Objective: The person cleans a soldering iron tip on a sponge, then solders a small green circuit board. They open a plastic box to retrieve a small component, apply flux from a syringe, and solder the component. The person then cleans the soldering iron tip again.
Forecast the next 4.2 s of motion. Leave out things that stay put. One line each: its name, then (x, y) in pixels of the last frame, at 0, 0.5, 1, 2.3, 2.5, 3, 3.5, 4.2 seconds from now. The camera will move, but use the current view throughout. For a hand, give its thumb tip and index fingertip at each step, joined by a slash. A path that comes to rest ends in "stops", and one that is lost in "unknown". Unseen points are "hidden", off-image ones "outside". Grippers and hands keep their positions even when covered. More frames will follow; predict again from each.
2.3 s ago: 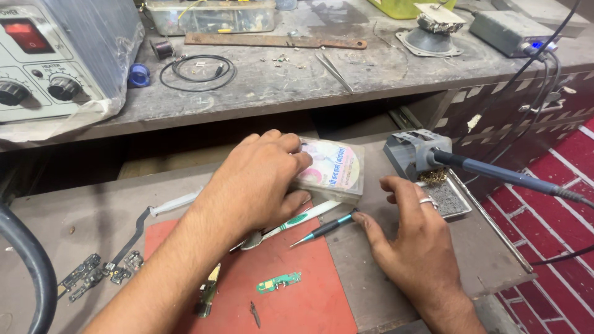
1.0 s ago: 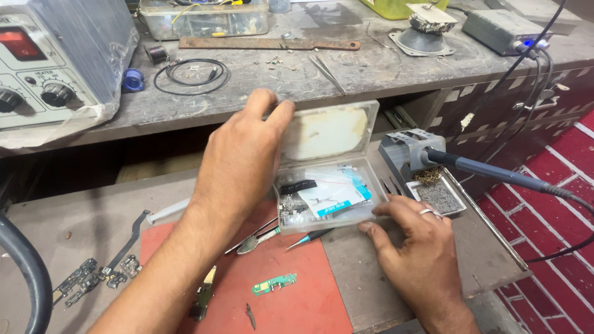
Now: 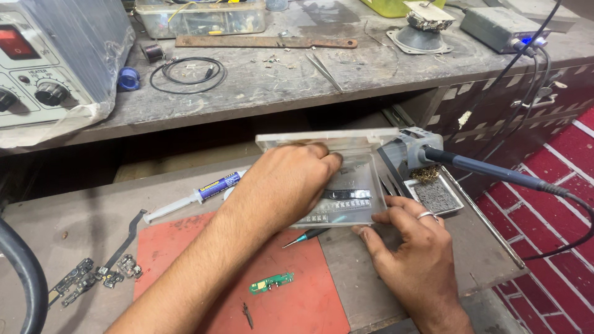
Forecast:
white and blue packet: hidden hidden (364, 177) (355, 175) (359, 175) (375, 183) (378, 181) (337, 210)
left hand: (317, 176)/(325, 169) (344, 194)/(360, 187) (349, 200)/(353, 194) (331, 196)/(337, 193) (340, 199)/(343, 198) (363, 205)/(360, 205) (365, 203)/(365, 201) (308, 207)/(328, 179)

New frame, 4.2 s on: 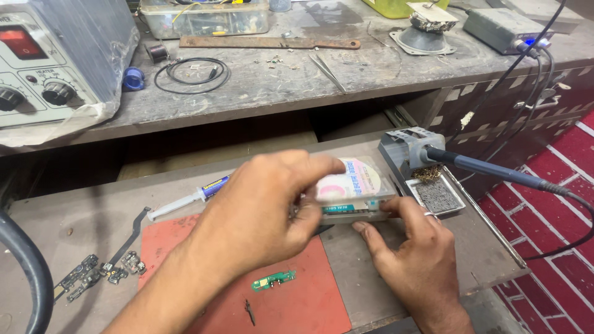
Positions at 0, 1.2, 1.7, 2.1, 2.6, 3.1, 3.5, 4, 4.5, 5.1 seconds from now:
clear plastic box with picture label: (336, 189) (330, 190) (334, 189) (338, 180) (359, 103) (387, 2) outside outside outside outside
left hand: (309, 205)/(330, 177) (280, 227)/(278, 223) (291, 227)/(289, 225) (295, 220)/(289, 211) (286, 134)/(289, 135) (324, 10)/(319, 2) (337, 26)/(340, 6) (327, 28)/(333, 19) (324, 23)/(326, 13) (338, 47)/(334, 38)
right hand: (359, 226)/(386, 212) (371, 223)/(377, 202) (374, 219)/(380, 201) (380, 212)/(388, 194) (414, 124)/(427, 107) (395, 38)/(415, 30) (371, 2)/outside (348, 4)/outside (339, 19)/outside (350, 37)/(342, 41)

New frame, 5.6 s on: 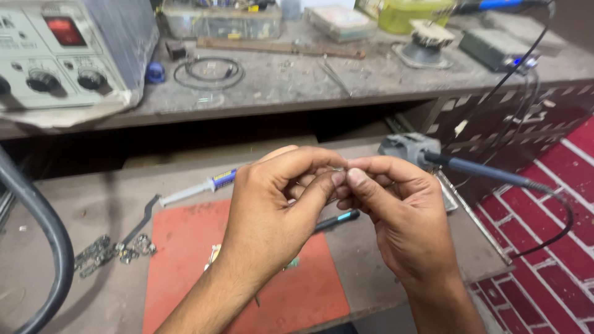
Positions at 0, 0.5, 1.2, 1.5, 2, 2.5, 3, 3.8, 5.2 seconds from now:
small metal connector component: (342, 171) (323, 212) (319, 220) (311, 220) (306, 218) (238, 170) (238, 168) (272, 213) (314, 236)
flux syringe with blue label: (212, 185) (212, 185) (212, 185) (212, 185) (212, 185) (212, 185) (238, 155) (380, 141) (400, 185)
left hand: (335, 175)/(336, 165) (314, 217)/(325, 200) (308, 228)/(320, 211) (301, 229)/(314, 212) (299, 227)/(309, 211) (232, 170)/(240, 158) (235, 172)/(240, 160) (266, 217)/(274, 204) (307, 247)/(313, 233)
right hand: (359, 174)/(347, 164) (340, 212)/(331, 200) (328, 227)/(324, 213) (325, 230)/(321, 217) (289, 156)/(281, 143) (273, 147)/(267, 132) (267, 147)/(250, 133) (363, 176)/(384, 137) (390, 205)/(429, 160)

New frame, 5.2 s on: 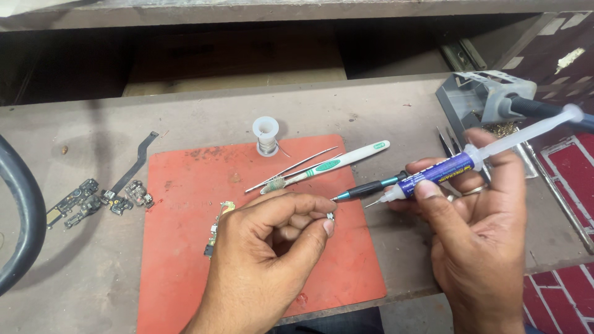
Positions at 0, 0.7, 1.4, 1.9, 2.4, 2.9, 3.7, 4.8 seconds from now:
small metal connector component: (330, 216) (333, 223) (336, 228) stops
flux syringe with blue label: (459, 165) (447, 184) (452, 200) (450, 204) (449, 205) (449, 205) (449, 207) (453, 209)
left hand: (322, 229)/(330, 213) (325, 234)/(333, 219) (327, 239)/(336, 226) stops
right hand: (426, 185)/(480, 132) (408, 204)/(570, 133) (414, 217)/(556, 165) (413, 222)/(550, 166) (409, 222)/(551, 165) (409, 220)/(554, 161) (408, 219)/(552, 160) (408, 220)/(560, 163)

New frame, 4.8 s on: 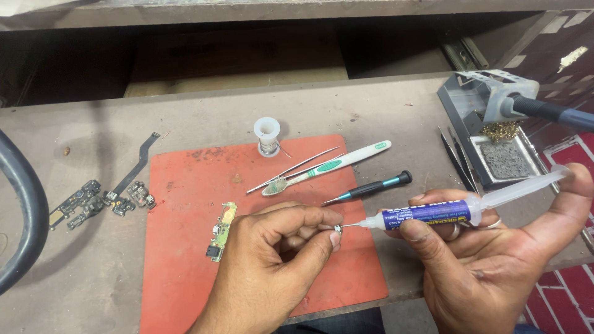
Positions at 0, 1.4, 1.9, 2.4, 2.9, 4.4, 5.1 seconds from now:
small metal connector component: (338, 228) (338, 228) (338, 228) (338, 230) (339, 231) (340, 232) (501, 135)
flux syringe with blue label: (459, 210) (459, 213) (460, 212) (471, 203) (406, 100) (383, 124) (383, 124)
left hand: (331, 238)/(339, 226) (331, 239)/(339, 226) (331, 240)/(338, 226) (331, 240)/(339, 228) (332, 240)/(338, 228) (332, 243)/(338, 229) (488, 136)/(496, 122)
right hand: (411, 221)/(568, 164) (414, 223)/(567, 166) (414, 222)/(566, 171) (432, 209)/(586, 164) (416, 126)/(410, 82) (446, 134)/(456, 124) (528, 141)/(527, 144)

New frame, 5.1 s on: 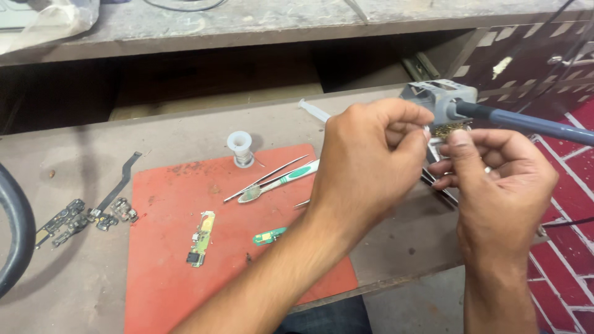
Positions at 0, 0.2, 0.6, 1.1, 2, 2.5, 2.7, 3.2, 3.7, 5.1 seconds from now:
small metal connector component: (427, 129) (446, 119) (472, 112) (455, 115) hidden hidden hidden hidden hidden hidden
blue-grey soldering iron: (522, 123) (522, 123) (540, 126) (565, 171) (519, 168) (521, 165) (520, 160) (517, 169) (518, 171) (514, 174)
left hand: (416, 130)/(423, 119) (437, 117)/(445, 104) (466, 111)/(471, 100) (451, 115)/(456, 104) (444, 105)/(453, 102) (441, 108)/(446, 106) (441, 108)/(444, 107) (439, 107)/(444, 107) (439, 105)/(445, 106) (436, 109)/(443, 108)
right hand: (456, 134)/(458, 137) (489, 131)/(500, 137) (483, 112)/(501, 97) (536, 143)/(552, 139) (474, 138)/(480, 132) (474, 134)/(475, 128) (474, 135)/(474, 129) (476, 137)/(476, 133) (472, 141)/(474, 134) (470, 141)/(471, 135)

